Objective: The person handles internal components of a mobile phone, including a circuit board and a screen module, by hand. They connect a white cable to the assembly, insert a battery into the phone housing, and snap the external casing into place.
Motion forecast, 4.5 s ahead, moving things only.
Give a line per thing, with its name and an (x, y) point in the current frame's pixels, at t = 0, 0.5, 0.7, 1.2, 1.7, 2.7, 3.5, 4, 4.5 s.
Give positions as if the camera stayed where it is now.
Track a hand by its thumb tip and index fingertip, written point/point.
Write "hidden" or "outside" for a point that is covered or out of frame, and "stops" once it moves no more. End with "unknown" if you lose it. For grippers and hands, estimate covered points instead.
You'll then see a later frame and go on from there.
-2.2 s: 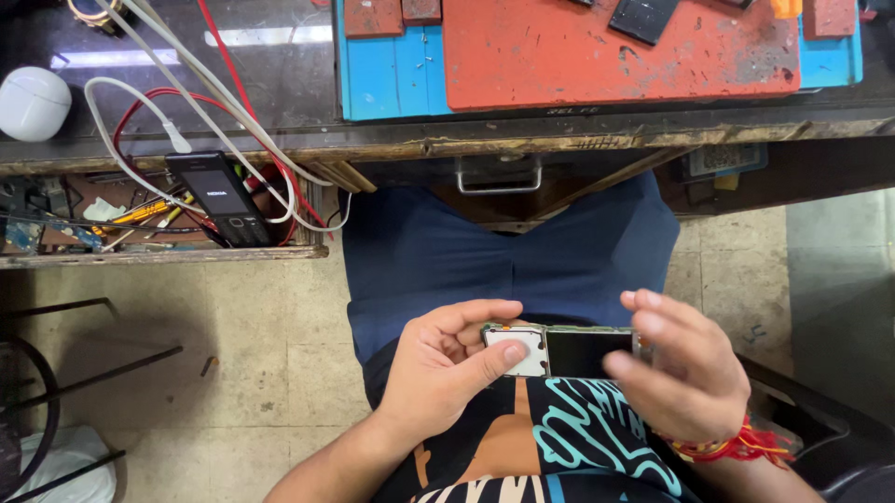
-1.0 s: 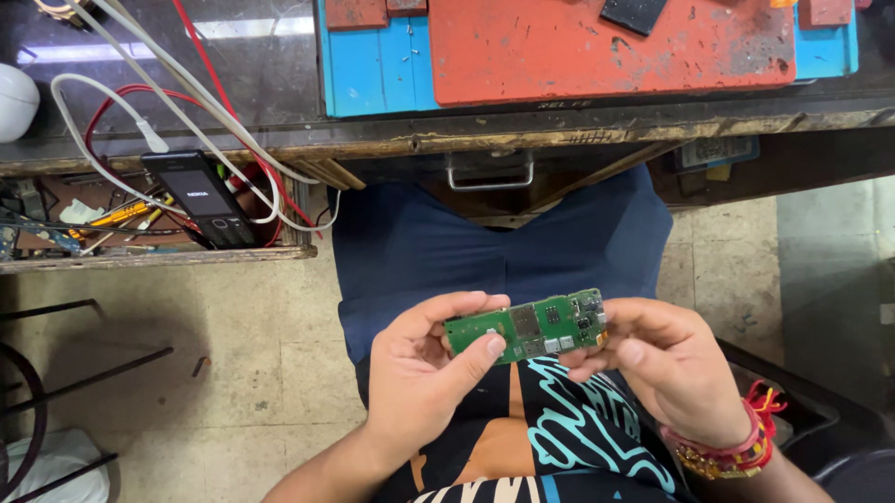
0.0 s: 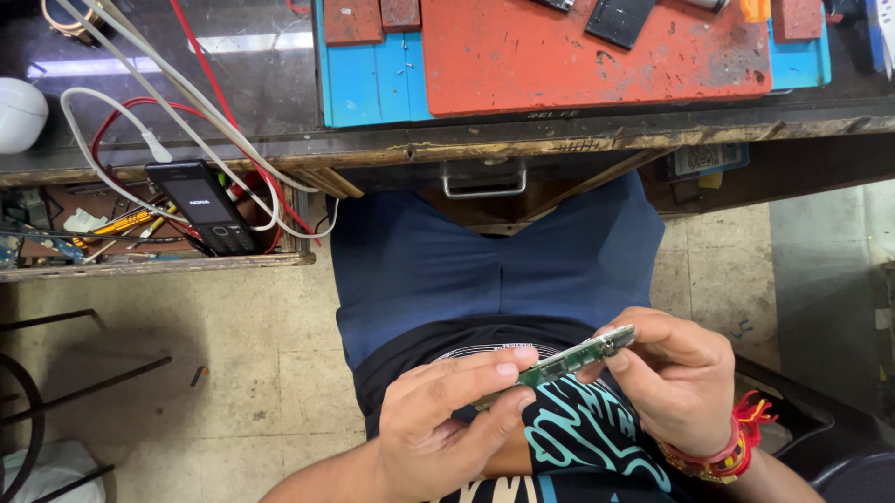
green phone circuit board with screen: (557, 366) (545, 341) (542, 333) (540, 320) (504, 278) (502, 248) (436, 126) (475, 206) (514, 249)
black phone inner housing: (554, 4) (554, 4) (554, 4) (554, 4) outside (494, 47) (501, 77) stops
left hand: (527, 395)/(515, 365) (520, 369)/(524, 322) (521, 354)/(526, 315) (521, 335)/(529, 306) (498, 279)/(502, 260) (483, 246)/(512, 232) (387, 126)/(416, 77) (443, 197)/(470, 175) (492, 219)/(516, 213)
right hand: (613, 351)/(600, 338) (611, 339)/(594, 310) (603, 328)/(587, 296) (590, 306)/(571, 275) outside (520, 78)/(504, 8) (604, 257)/(591, 243) (590, 264)/(568, 256) (537, 302)/(535, 257)

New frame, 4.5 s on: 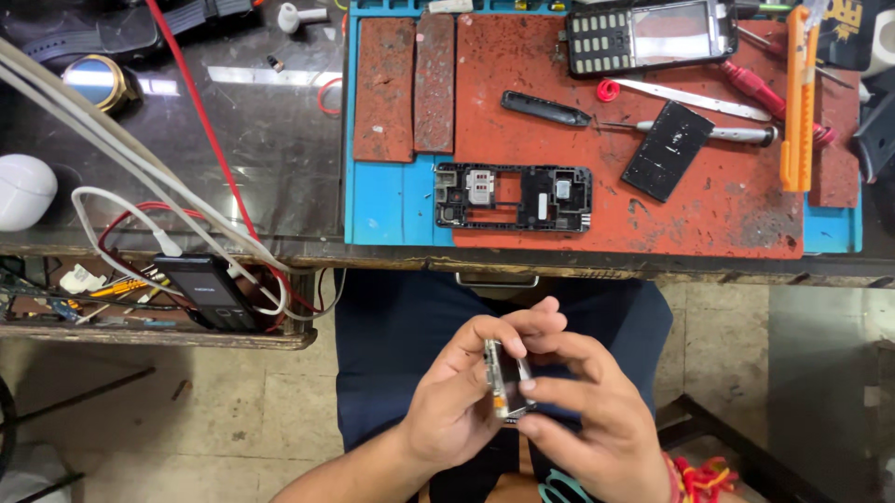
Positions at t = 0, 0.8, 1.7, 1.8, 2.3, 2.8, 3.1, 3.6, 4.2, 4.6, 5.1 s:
green phone circuit board with screen: (506, 381) (525, 206) (526, 213) (534, 289) (544, 459) (545, 491) (549, 493) (542, 483) (540, 469) (535, 462) (523, 458)
black phone inner housing: (513, 197) (513, 197) (536, 219) (535, 284) (542, 443) (542, 472) (546, 474) (539, 461) (537, 446) (534, 441) (526, 427)
left hand: (488, 359)/(513, 353) (482, 333)/(515, 316) (479, 348)/(474, 281) (483, 390)/(446, 280) outside/(531, 418) outside/(534, 451) outside/(538, 452) outside/(535, 434) outside/(529, 408) outside/(528, 403) (503, 465)/(524, 422)
right hand: (523, 427)/(527, 389) (564, 256)/(546, 218) (562, 260)/(557, 213) (569, 347)/(569, 302) (547, 501)/(553, 441) outside/(559, 474) outside/(560, 472) outside/(555, 465) (546, 502)/(551, 456) outside/(543, 456) (545, 471)/(559, 440)

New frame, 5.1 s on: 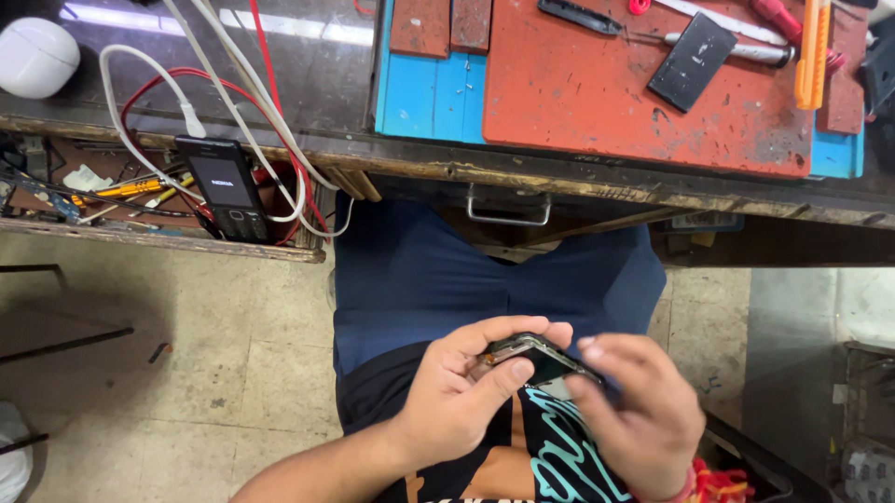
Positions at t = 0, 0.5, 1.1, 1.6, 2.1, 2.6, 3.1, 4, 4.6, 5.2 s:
green phone circuit board with screen: (543, 363) (547, 369) (588, 378) (563, 388) (562, 386) (558, 403) (573, 410) (581, 424) (586, 432) (575, 406)
black phone inner housing: (540, 351) (547, 362) (588, 369) (559, 380) (558, 379) (558, 371) (568, 375) (575, 385) (576, 396) (569, 374)
left hand: (524, 366)/(546, 324) (524, 377)/(533, 341) (540, 403)/(539, 379) (550, 404)/(551, 388) (544, 394)/(552, 387) (538, 388)/(550, 333) (548, 399)/(571, 343) (557, 438)/(570, 413) (556, 452)/(573, 417) (556, 424)/(568, 395)
right hand: (562, 381)/(579, 347) (573, 390)/(586, 356) (613, 381)/(615, 338) (580, 383)/(588, 355) (574, 393)/(592, 361) (583, 400)/(604, 375) (595, 412)/(605, 390) (585, 442)/(600, 407) (579, 449)/(599, 421) (583, 421)/(592, 388)

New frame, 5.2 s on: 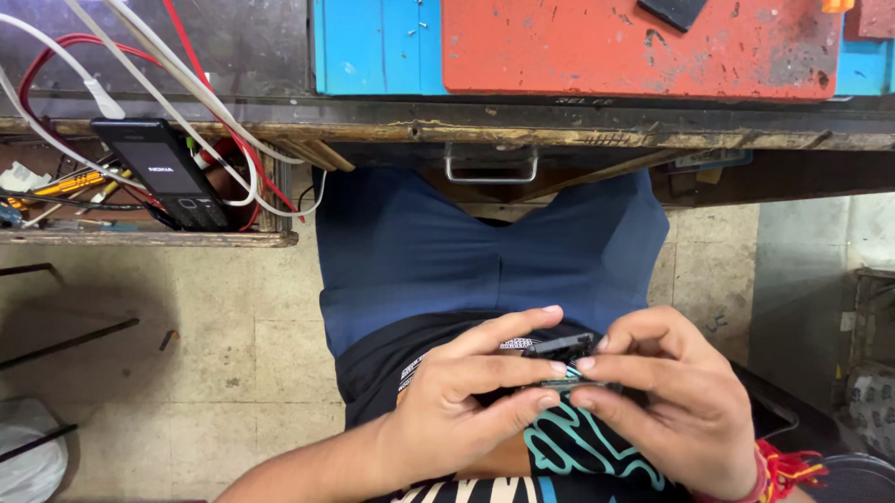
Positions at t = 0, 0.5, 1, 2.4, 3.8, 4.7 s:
green phone circuit board with screen: (566, 383) (564, 357) (560, 358) (588, 332) (536, 335) (564, 373)
black phone inner housing: (559, 349) (562, 342) (560, 343) (591, 325) (546, 335) (564, 380)
left hand: (546, 404)/(557, 372) (540, 383)/(550, 322) (537, 381)/(549, 327) (564, 356)/(578, 308) (497, 319)/(507, 270) (528, 396)/(533, 372)
right hand: (576, 397)/(584, 363) (578, 365)/(602, 334) (574, 361)/(596, 327) (614, 336)/(616, 305) (592, 384)/(583, 366) (568, 390)/(592, 353)

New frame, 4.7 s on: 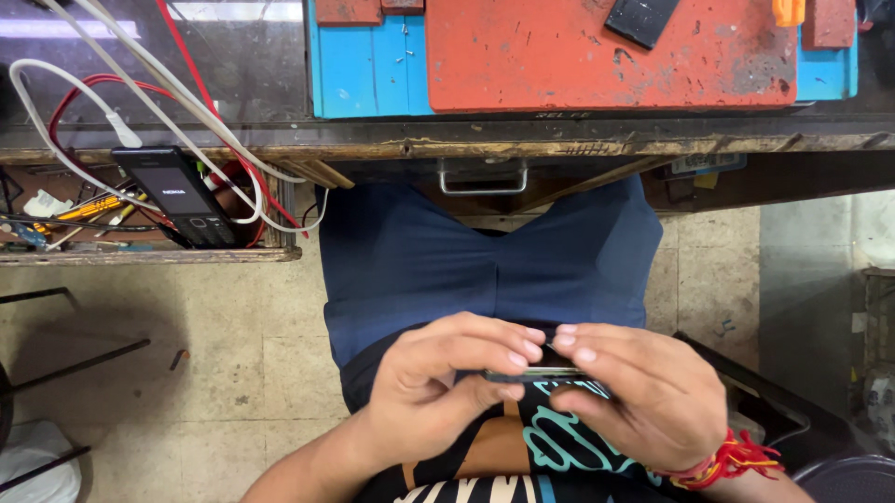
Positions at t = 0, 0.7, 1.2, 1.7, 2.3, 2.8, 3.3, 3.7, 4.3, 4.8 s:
green phone circuit board with screen: (551, 369) (549, 380) (549, 375) (539, 343) (550, 342) (539, 334) (526, 338) (487, 335) (476, 330) (466, 318)
black phone inner housing: (551, 376) (549, 390) (549, 396) (536, 353) (550, 348) (539, 340) (529, 334) (494, 339) (481, 321) (465, 308)
flat black phone battery: (642, 15) (642, 15) (642, 15) (642, 15) (642, 15) (642, 15) (642, 15) (642, 15) (661, 1) (576, 285)
left hand: (517, 391)/(520, 368) (524, 407)/(525, 387) (500, 405)/(501, 385) (486, 329)/(496, 282) (504, 367)/(515, 332) (500, 349)/(506, 320) (516, 360)/(524, 342) (479, 323)/(530, 310) (445, 267)/(550, 309) (427, 260)/(522, 280)
right hand: (557, 386)/(578, 349) (553, 395)/(573, 363) (577, 410)/(589, 361) (574, 385)/(572, 360) (587, 354)/(585, 327) (573, 351)/(568, 326) (528, 350)/(524, 320) (654, 58)/outside (668, 51)/outside (610, 262)/(556, 255)

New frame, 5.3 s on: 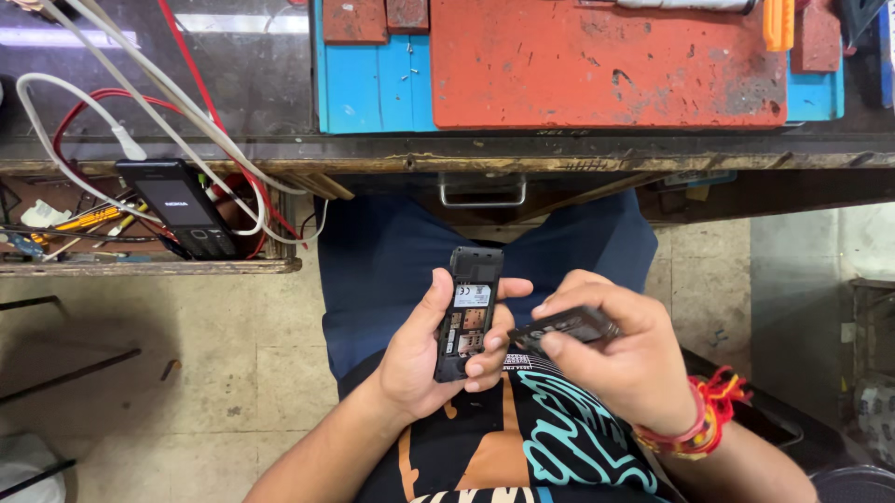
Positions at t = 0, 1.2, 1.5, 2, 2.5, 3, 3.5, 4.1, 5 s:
green phone circuit board with screen: (470, 324) hidden hidden (495, 300) (511, 281) (507, 294) (508, 298) stops
black phone inner housing: (468, 314) (474, 304) (482, 316) (500, 297) (511, 284) (507, 295) (508, 300) stops
flat black phone battery: (562, 330) (475, 326) (486, 325) hidden hidden hidden hidden hidden hidden
left hand: (433, 267)/(524, 287) (438, 271)/(516, 278) (455, 283)/(519, 286) (519, 319)/(488, 266) (489, 305)/(472, 251) (492, 310)/(487, 267) (496, 314)/(490, 269) stops
right hand: (552, 341)/(542, 316) (484, 376)/(479, 319) (502, 328)/(491, 304) (525, 316)/(500, 305) (556, 301)/(541, 281) (546, 307)/(522, 292) (543, 309)/(519, 300) (542, 316)/(519, 304) (544, 319)/(522, 308)

